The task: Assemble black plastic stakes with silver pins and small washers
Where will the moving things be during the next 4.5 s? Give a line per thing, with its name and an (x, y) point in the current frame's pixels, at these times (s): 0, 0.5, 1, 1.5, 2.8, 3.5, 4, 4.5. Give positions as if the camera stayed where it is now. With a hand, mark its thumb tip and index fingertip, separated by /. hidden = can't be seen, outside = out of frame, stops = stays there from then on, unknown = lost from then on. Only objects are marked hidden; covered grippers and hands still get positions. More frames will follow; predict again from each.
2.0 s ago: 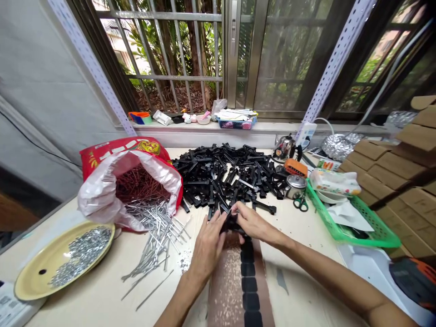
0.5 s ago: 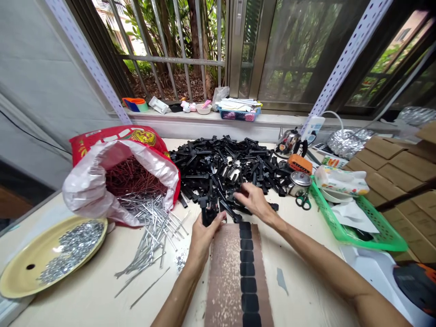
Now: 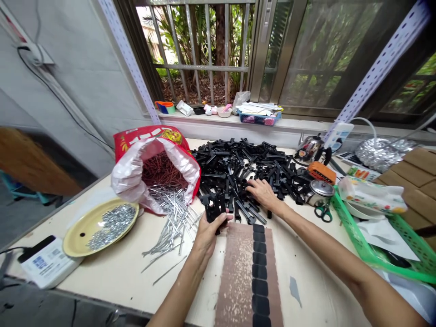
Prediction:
bunch of black plastic stakes: (215, 208) (205, 213) (144, 232) (159, 241) (170, 243) (169, 235) (147, 238) (146, 238)
left hand: (228, 214)/(221, 208) (217, 222)/(214, 212) (171, 233)/(163, 229) (182, 247)/(177, 240) (187, 252)/(184, 234) (186, 244)/(182, 239) (170, 247)/(165, 237) (165, 248)/(163, 235)
right hand: (252, 190)/(248, 191) (216, 227)/(208, 224) (241, 206)/(235, 196) (198, 222)/(196, 226) (188, 210)/(188, 211) (188, 201)/(185, 186) (177, 257)/(181, 259) (185, 228)/(184, 206)

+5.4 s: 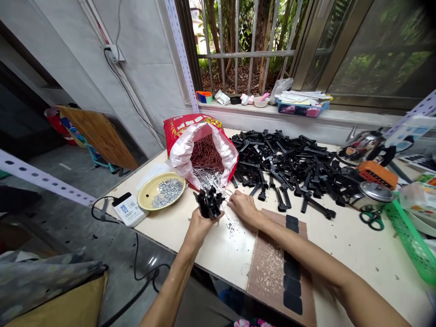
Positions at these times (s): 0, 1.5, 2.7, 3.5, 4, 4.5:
bunch of black plastic stakes: (210, 203) (208, 199) (204, 194) (218, 186) (225, 186) (243, 184)
left hand: (224, 213)/(217, 210) (214, 211)/(211, 210) (221, 203)/(217, 194) (214, 186)/(218, 193) (237, 198)/(231, 188) (257, 196)/(249, 192)
right hand: (230, 200)/(233, 203) (238, 178)/(235, 176) (225, 185)/(221, 172) (215, 192)/(217, 188) (227, 181)/(226, 178) (285, 209)/(282, 187)

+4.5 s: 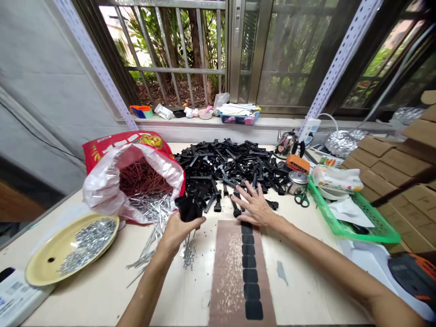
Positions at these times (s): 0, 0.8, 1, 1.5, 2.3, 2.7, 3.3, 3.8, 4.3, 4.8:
bunch of black plastic stakes: (189, 208) (234, 202) (244, 199) (246, 195) (231, 204) stops
black plastic stake with silver pin: hidden hidden hidden hidden hidden (256, 220) (239, 226) hidden hidden hidden
left hand: (206, 217)/(198, 215) (233, 210)/(234, 199) (243, 207)/(241, 197) (245, 196)/(242, 191) (260, 210)/(270, 197) (199, 239)/(207, 229) (192, 243)/(197, 246) (193, 237)/(194, 235) (196, 234)/(198, 231) (203, 235)/(202, 230)
right hand: (237, 220)/(231, 199) (224, 189)/(216, 178) (242, 171)/(238, 167) (254, 198)/(251, 190) unknown

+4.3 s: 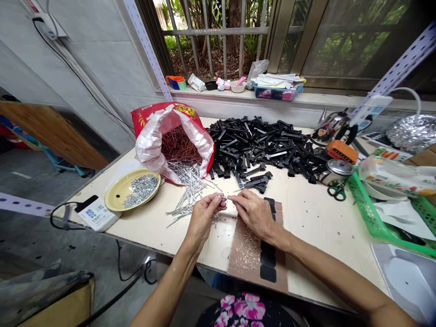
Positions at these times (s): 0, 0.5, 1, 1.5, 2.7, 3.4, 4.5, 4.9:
black plastic stake with silver pin: hidden hidden (277, 212) (278, 215) (312, 211) (315, 232) (325, 224) (325, 224)
black plastic stake with silver pin: hidden hidden hidden hidden hidden hidden (252, 168) (270, 204)
left hand: (223, 198)/(224, 196) (229, 200)/(227, 196) (230, 202)/(228, 202) (232, 202)/(230, 202) (252, 209)/(250, 204) (249, 211)/(247, 204) (221, 207)/(222, 205) (226, 201)/(227, 201)
right hand: (236, 203)/(227, 198) (240, 203)/(239, 203) (239, 204)/(239, 203) (241, 206)/(240, 205) (284, 226)/(280, 231) (288, 236)/(284, 237) (248, 167)/(245, 167) (243, 202)/(236, 198)

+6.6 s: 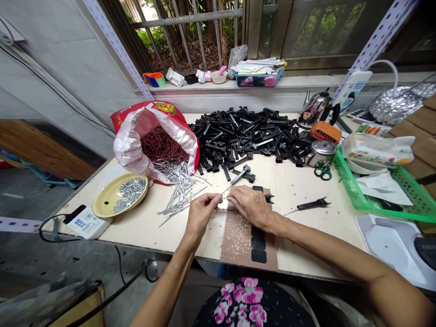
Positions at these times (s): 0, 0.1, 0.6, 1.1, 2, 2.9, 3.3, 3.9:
black plastic stake with silver pin: (266, 197) (267, 199) (253, 202) (264, 202) (280, 191) (315, 198) (314, 201) (312, 204)
left hand: (222, 197)/(222, 198) (223, 197)/(223, 198) (226, 197)/(226, 198) (229, 191)/(239, 196) (247, 200)/(249, 195) (259, 190)/(257, 191) (257, 191)/(255, 191) (257, 194)/(255, 195)
right hand: (230, 199)/(230, 199) (231, 200)/(229, 199) (233, 199)/(230, 204) (252, 201)/(249, 202) (269, 193)/(265, 193) (270, 194)/(263, 192) (268, 196)/(263, 196) (266, 198)/(260, 198)

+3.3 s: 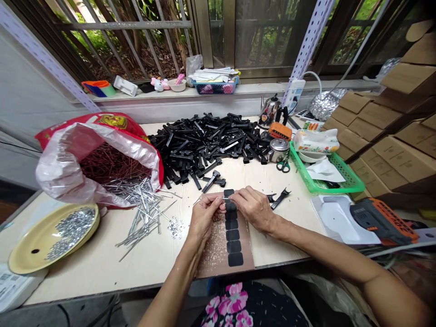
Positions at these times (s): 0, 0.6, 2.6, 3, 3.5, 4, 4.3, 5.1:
black plastic stake with silver pin: (268, 198) (267, 201) (273, 201) (267, 201) (259, 201) stops
black plastic stake with silver pin: (211, 182) (211, 182) (211, 182) (213, 182) (208, 182) (223, 199) (235, 209) (237, 215)
left hand: (224, 198)/(223, 197) (225, 201)/(224, 202) (195, 203)/(197, 198) (171, 213)/(173, 211) (179, 222)/(182, 225) (179, 227)/(184, 225) (182, 223)/(184, 225) (186, 216)/(186, 216)
right hand: (235, 200)/(232, 201) (234, 203)/(229, 203) (257, 203)/(258, 206) (207, 194)/(209, 195) (202, 185)/(195, 185) (209, 205)/(198, 201) (205, 214)/(199, 212) (203, 218)/(193, 213)

